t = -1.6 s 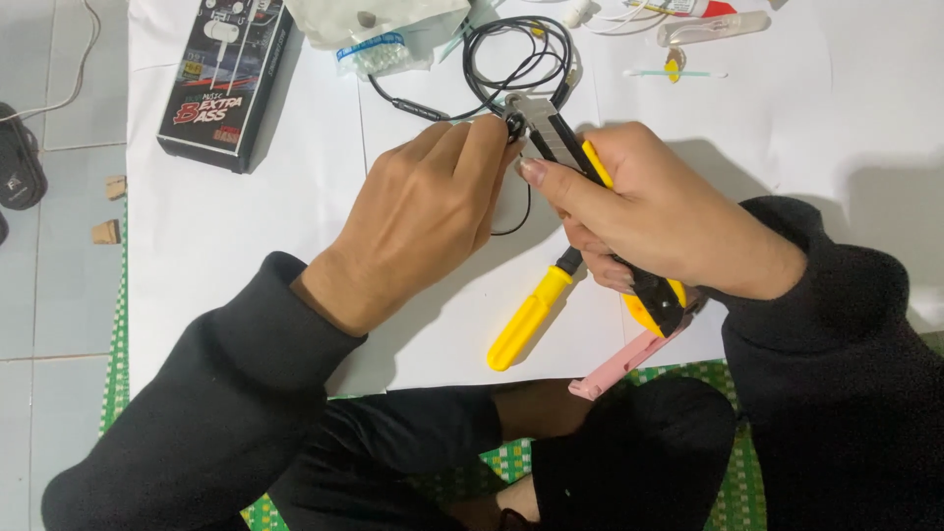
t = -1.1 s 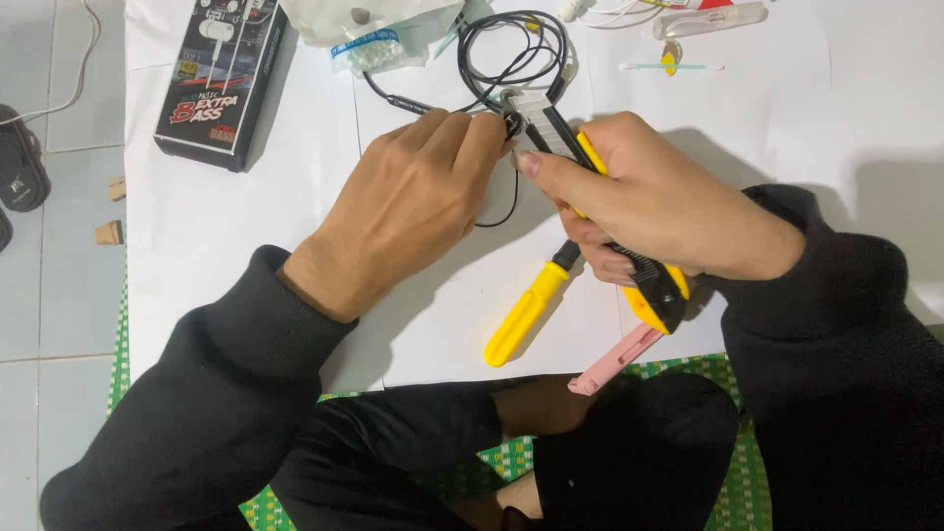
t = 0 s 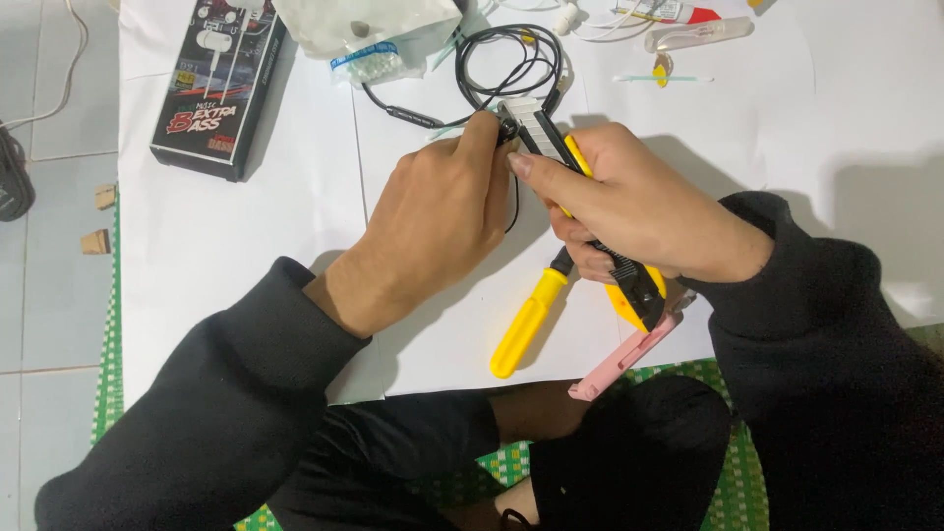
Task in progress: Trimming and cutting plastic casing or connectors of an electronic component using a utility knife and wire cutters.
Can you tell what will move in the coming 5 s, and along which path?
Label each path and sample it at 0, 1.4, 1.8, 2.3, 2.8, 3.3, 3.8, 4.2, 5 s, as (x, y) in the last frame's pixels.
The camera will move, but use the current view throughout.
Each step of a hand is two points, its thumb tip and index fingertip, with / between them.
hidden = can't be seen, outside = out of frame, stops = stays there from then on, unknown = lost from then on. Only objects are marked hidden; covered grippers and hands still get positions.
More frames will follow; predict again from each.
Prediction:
yellow and black utility knife: (590, 214) (593, 211) (600, 215) (587, 209) (591, 214) (606, 218) stops
left hand: (499, 162)/(491, 152) (504, 151)/(497, 152) (497, 158)/(496, 146) (503, 147)/(496, 156) (508, 138)/(496, 149) (497, 160)/(501, 141) (495, 164)/(504, 141) (505, 150)/(501, 143) (503, 153)/(500, 144)

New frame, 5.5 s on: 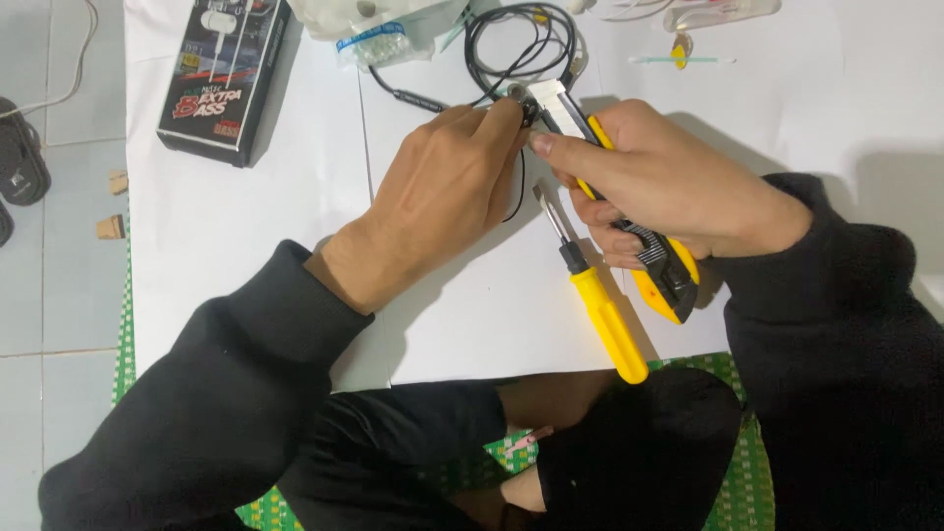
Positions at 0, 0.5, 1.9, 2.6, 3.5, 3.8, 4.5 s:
yellow and black utility knife: (619, 202) (612, 196) (613, 195) (606, 196) (604, 197) (608, 191) (622, 131)
left hand: (508, 141)/(508, 131) (517, 128)/(510, 125) (520, 129)/(511, 124) (520, 127)/(507, 149) (522, 139)/(516, 147) (528, 148)/(529, 127) (540, 159)/(544, 180)
right hand: (544, 154)/(586, 189) (543, 143)/(579, 181) (546, 139)/(585, 176) (536, 140)/(580, 189) (538, 135)/(575, 186) (537, 129)/(578, 174) (562, 139)/(548, 111)

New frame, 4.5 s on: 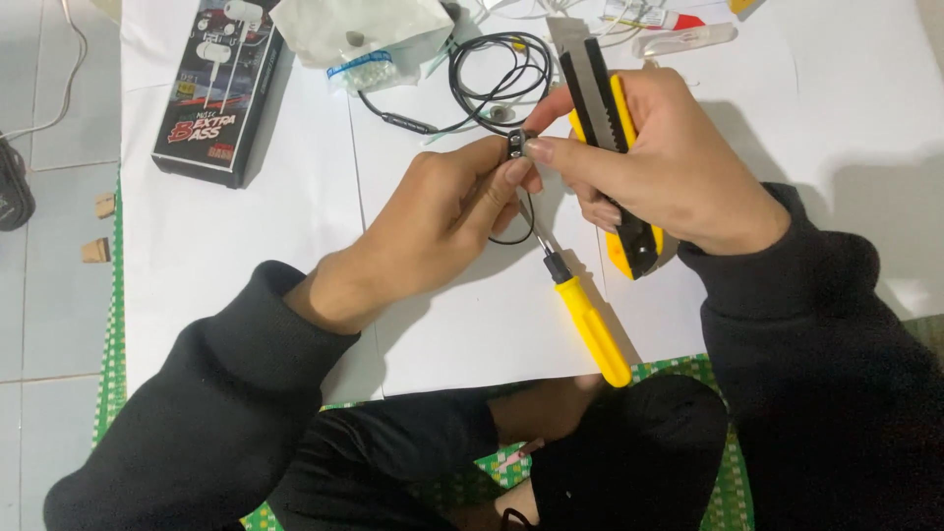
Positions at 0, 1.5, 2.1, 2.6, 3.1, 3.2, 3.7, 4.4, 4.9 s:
yellow and black utility knife: (606, 150) (583, 150) (574, 146) (593, 144) (573, 148) (572, 148) (575, 140) (576, 141) (571, 147)
black wired earphones: (518, 145) (517, 143) (521, 145) (493, 98) (499, 105) (498, 105) (502, 94) (504, 93) (500, 103)
left hand: (528, 177)/(532, 198) (525, 175)/(527, 187) (529, 182)/(521, 198) (507, 134)/(504, 138) (515, 144)/(511, 136) (517, 138)/(508, 120) (511, 124)/(499, 107) stops
right hand: (549, 158)/(535, 131) (538, 161)/(519, 128) (540, 164)/(532, 139) (553, 152)/(566, 155) (542, 155)/(547, 146) (543, 154)/(547, 138) (539, 148)/(550, 143) (542, 150)/(550, 142) (544, 161)/(549, 157)

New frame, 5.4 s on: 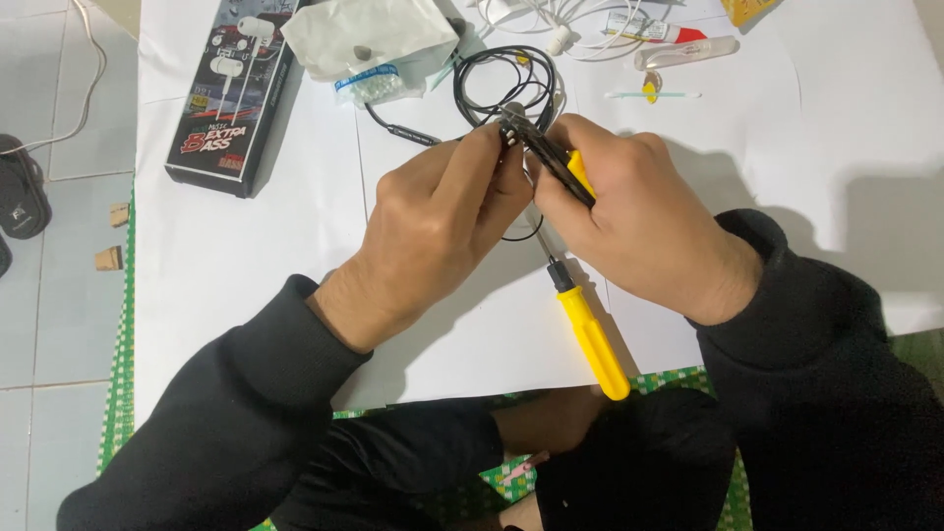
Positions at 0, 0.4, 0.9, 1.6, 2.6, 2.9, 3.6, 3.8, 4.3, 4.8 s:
yellow and black utility knife: (566, 170) (565, 167) (565, 168) (581, 190) (597, 145) (599, 145) (600, 146) (591, 139) (591, 152) (590, 154)
black wired earphones: (509, 131) (504, 129) (503, 125) (513, 133) (513, 150) (518, 152) (521, 142) (519, 146) (513, 158) (512, 165)
left hand: (517, 159)/(505, 143) (519, 159)/(501, 152) (519, 156)/(495, 158) (521, 161)/(502, 158) (522, 190)/(518, 191) (507, 176)/(514, 147) (507, 193)/(521, 115) (534, 218)/(523, 154) (515, 179)/(517, 143) (518, 192)/(539, 188)
right hand: (544, 180)/(551, 174) (540, 181)/(549, 185) (547, 188)/(547, 189) (545, 186)/(552, 199) (537, 151)/(532, 141) (542, 153)/(541, 134) (538, 143)/(547, 129) (534, 143)/(543, 135) (535, 156)/(544, 160) (531, 161)/(553, 173)

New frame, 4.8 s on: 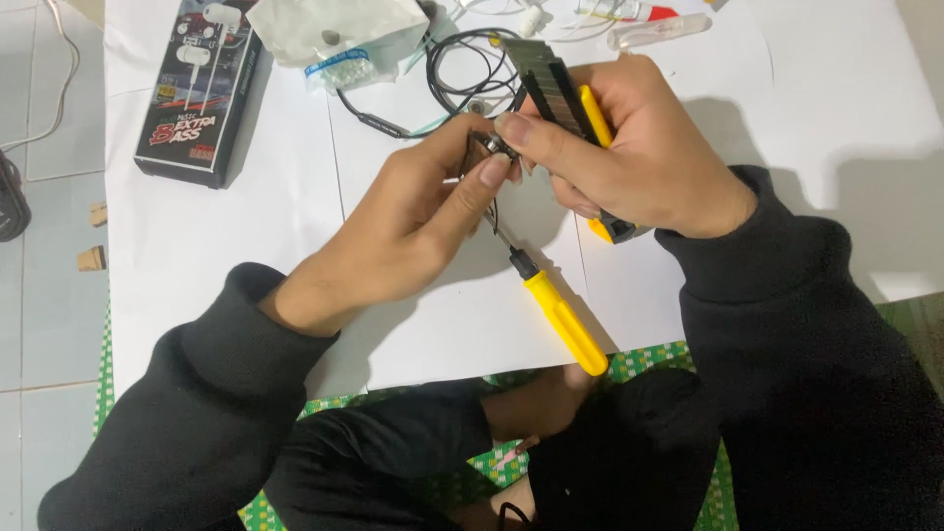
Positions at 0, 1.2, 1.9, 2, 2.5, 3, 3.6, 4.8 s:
yellow and black utility knife: (572, 133) (585, 139) (578, 145) (585, 136) (565, 154) (559, 160) (574, 168) (575, 199)
black wired earphones: (496, 146) (505, 133) (494, 137) (485, 133) (471, 126) (477, 133) (484, 123) (483, 117)
left hand: (501, 172)/(523, 168) (468, 184)/(515, 149) (509, 174)/(503, 182) (496, 161)/(491, 174) (470, 136)/(463, 132) (476, 136)/(466, 141) (470, 128)/(462, 128) (479, 145)/(470, 151)
right hand: (514, 142)/(537, 153) (509, 152)/(533, 134) (519, 156)/(517, 132) (522, 149)/(519, 130) (521, 180)/(546, 174) (514, 180)/(534, 172) (519, 177)/(547, 187) (511, 176)/(545, 194)

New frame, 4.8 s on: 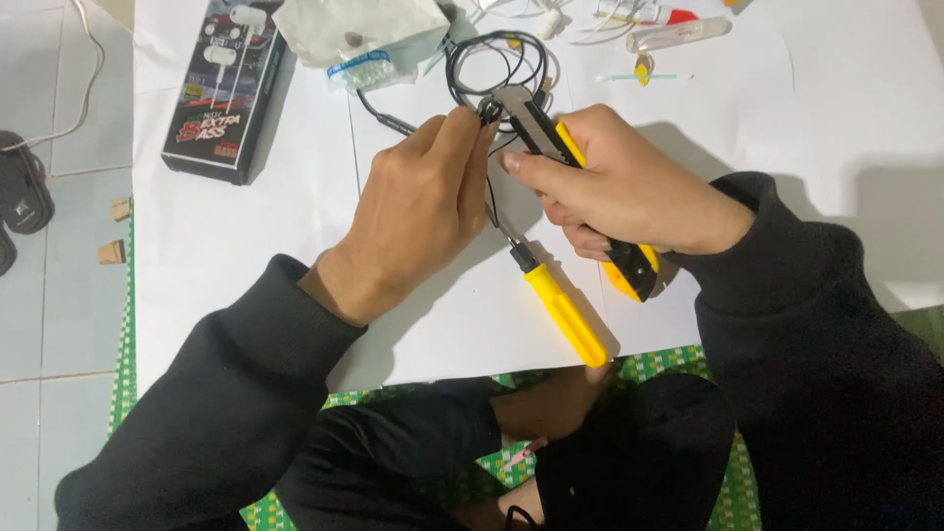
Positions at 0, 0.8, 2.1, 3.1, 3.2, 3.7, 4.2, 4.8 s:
yellow and black utility knife: (581, 193) (587, 203) (596, 208) (598, 204) (599, 204) (589, 210) stops
black wired earphones: (490, 112) (500, 134) (507, 140) (507, 136) (506, 132) (500, 132) stops
left hand: (485, 140)/(477, 146) (474, 161)/(479, 147) (488, 169)/(488, 156) (504, 159)/(487, 177) (505, 156)/(492, 178) (501, 156)/(499, 183) (502, 157)/(495, 183) (495, 159)/(484, 168)
right hand: (518, 171)/(552, 188) (521, 183)/(557, 204) (526, 186)/(575, 214) (525, 187)/(546, 187) (527, 190)/(542, 194) (533, 178)/(551, 193) (532, 175)/(547, 189) (526, 178)/(556, 208)

